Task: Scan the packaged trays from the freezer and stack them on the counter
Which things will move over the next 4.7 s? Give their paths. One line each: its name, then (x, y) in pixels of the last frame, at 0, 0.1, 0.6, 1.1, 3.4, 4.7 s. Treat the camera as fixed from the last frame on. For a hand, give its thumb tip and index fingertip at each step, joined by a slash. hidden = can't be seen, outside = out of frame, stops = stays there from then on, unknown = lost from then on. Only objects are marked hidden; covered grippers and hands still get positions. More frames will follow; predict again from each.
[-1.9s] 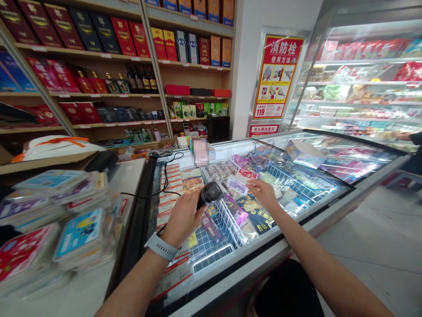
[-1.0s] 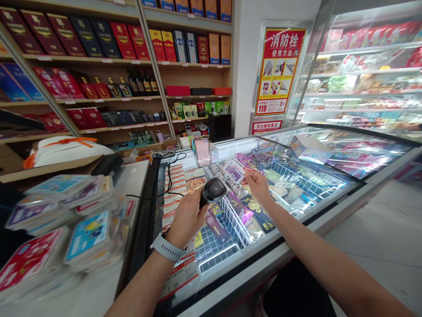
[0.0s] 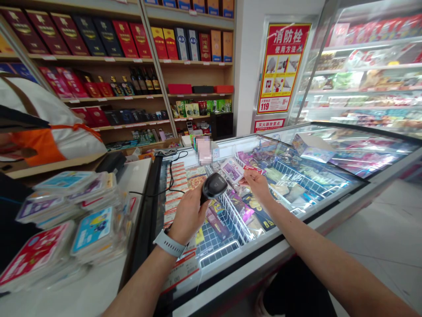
black handheld barcode scanner: (214, 186) (214, 186) (214, 186) (214, 186) (211, 191) (206, 194)
purple-label packaged tray: (232, 171) (232, 171) (232, 172) (231, 171) (86, 220) (92, 226)
left hand: (209, 200)/(207, 182) (209, 200)/(207, 183) (209, 200)/(207, 183) (209, 200)/(208, 183) (210, 201)/(205, 191) (208, 202)/(208, 190)
right hand: (244, 174)/(242, 175) (244, 174)/(242, 175) (243, 174)/(241, 176) (243, 174)/(240, 176) (84, 235)/(94, 235) (200, 202)/(194, 193)

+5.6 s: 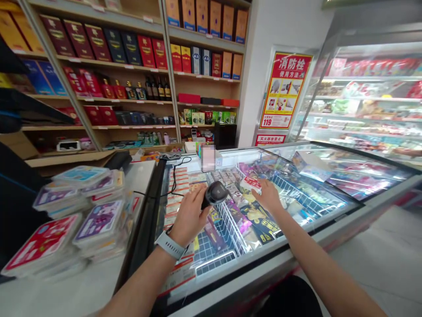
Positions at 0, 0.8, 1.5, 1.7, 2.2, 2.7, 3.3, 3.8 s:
red-label packaged tray: (253, 182) (251, 184) (238, 185) (237, 185) (241, 191) (248, 193) (245, 195) (246, 199)
right hand: (254, 189)/(258, 180) (254, 191)/(256, 184) (248, 187)/(244, 191) (247, 187)/(241, 192) (249, 188)/(249, 190) (253, 186)/(253, 180) (245, 196)/(248, 188) (256, 202)/(255, 198)

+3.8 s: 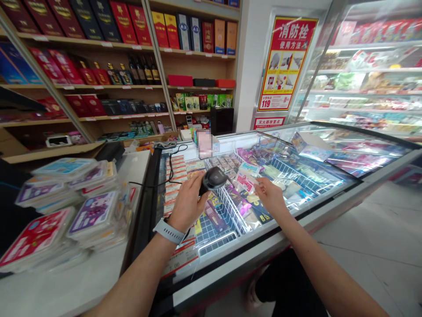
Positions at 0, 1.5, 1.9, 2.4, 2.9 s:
red-label packaged tray: (245, 182) (232, 166) stops
right hand: (255, 185)/(254, 181) (242, 169)/(242, 170) stops

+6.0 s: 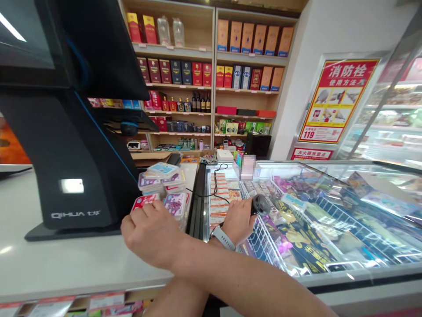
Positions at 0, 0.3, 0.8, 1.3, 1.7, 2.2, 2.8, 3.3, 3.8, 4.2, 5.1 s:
blue-label packaged tray: (295, 203) (295, 203) (295, 203) (295, 203) (295, 203) (291, 201) (279, 205) (281, 202) (282, 199) (282, 198) (284, 192)
right hand: (131, 226)/(133, 225) (141, 228)/(143, 227) (210, 221)/(203, 217) (266, 210)/(260, 203) (294, 199)/(296, 194) (292, 205)/(303, 199) (294, 211)/(280, 193) (283, 210)/(291, 199) (288, 210)/(292, 198) (290, 210)/(290, 196) (289, 205)/(293, 192)

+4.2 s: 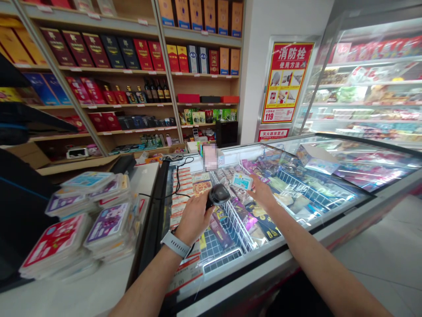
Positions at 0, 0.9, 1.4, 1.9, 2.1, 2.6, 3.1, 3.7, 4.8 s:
right hand: (250, 191)/(249, 178) (248, 186)/(250, 174) (244, 186)/(250, 174) stops

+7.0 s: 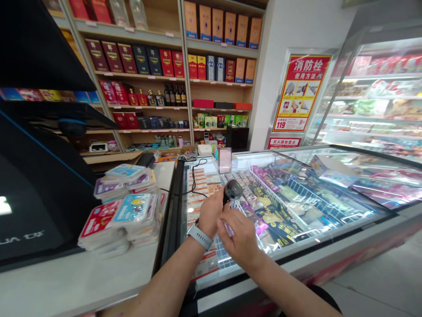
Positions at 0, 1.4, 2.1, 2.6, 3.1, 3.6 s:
black handheld barcode scanner: (233, 191) (286, 195) (303, 200) (308, 197) stops
left hand: (229, 200)/(226, 188) (267, 250)/(266, 229) (240, 260)/(239, 261) (224, 257)/(231, 239) (188, 248)/(192, 233) (143, 227)/(126, 205)
right hand: (220, 222)/(217, 225) (282, 201)/(276, 198) (299, 208)/(293, 203) (305, 204)/(299, 200) stops

